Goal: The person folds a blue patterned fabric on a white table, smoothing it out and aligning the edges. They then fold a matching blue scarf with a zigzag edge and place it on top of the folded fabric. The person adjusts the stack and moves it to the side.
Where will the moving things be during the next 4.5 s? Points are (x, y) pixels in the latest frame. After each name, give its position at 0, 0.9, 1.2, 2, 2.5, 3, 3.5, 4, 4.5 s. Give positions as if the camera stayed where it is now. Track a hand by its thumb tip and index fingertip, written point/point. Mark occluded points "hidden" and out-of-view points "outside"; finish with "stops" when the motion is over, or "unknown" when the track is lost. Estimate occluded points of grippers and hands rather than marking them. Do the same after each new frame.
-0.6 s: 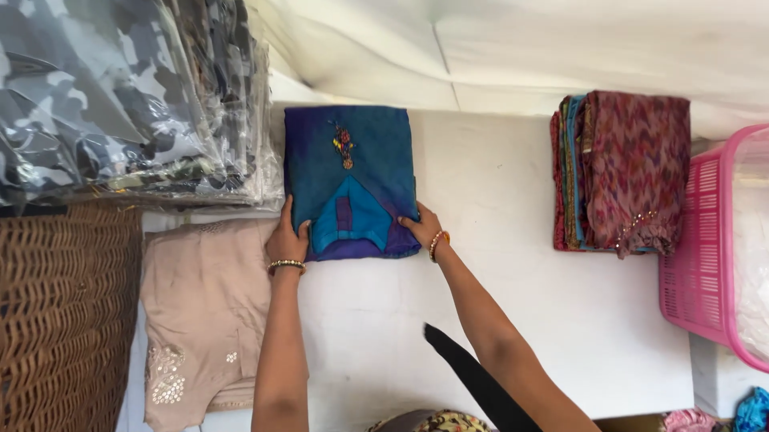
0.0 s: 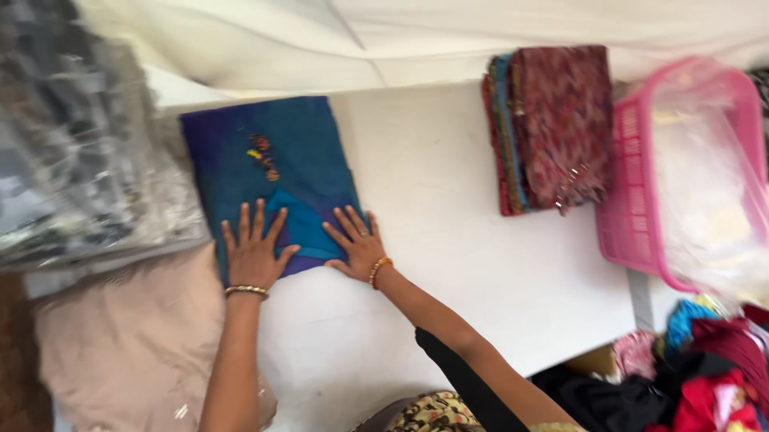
folded teal and purple garment: (275, 190) (291, 181) (291, 181) (291, 181) (291, 181) (284, 178) (282, 179) (283, 176) (277, 177)
left hand: (300, 247)/(285, 209) (251, 256)/(246, 247) (262, 257)/(257, 255) (370, 345)/(357, 319) (353, 258)/(347, 258) (337, 240)/(339, 230) (349, 213)/(335, 210) (339, 222)/(339, 219) (304, 276)/(310, 264)
right hand: (324, 264)/(325, 221) (290, 288)/(265, 248) (302, 295)/(266, 258) (437, 334)/(431, 310) (425, 307)/(415, 292) (366, 234)/(353, 219) (365, 229)/(351, 213) (371, 238)/(354, 226) (363, 243)/(358, 230)

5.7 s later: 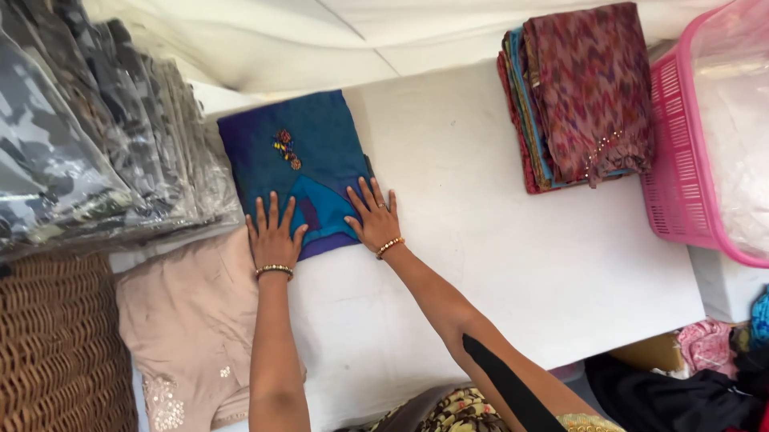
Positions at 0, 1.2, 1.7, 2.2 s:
left hand: (307, 226)/(294, 197) (350, 407)/(321, 395) outside outside
right hand: (345, 218)/(349, 188) (583, 322)/(611, 303) (461, 338)/(447, 306) (471, 331)/(454, 297)

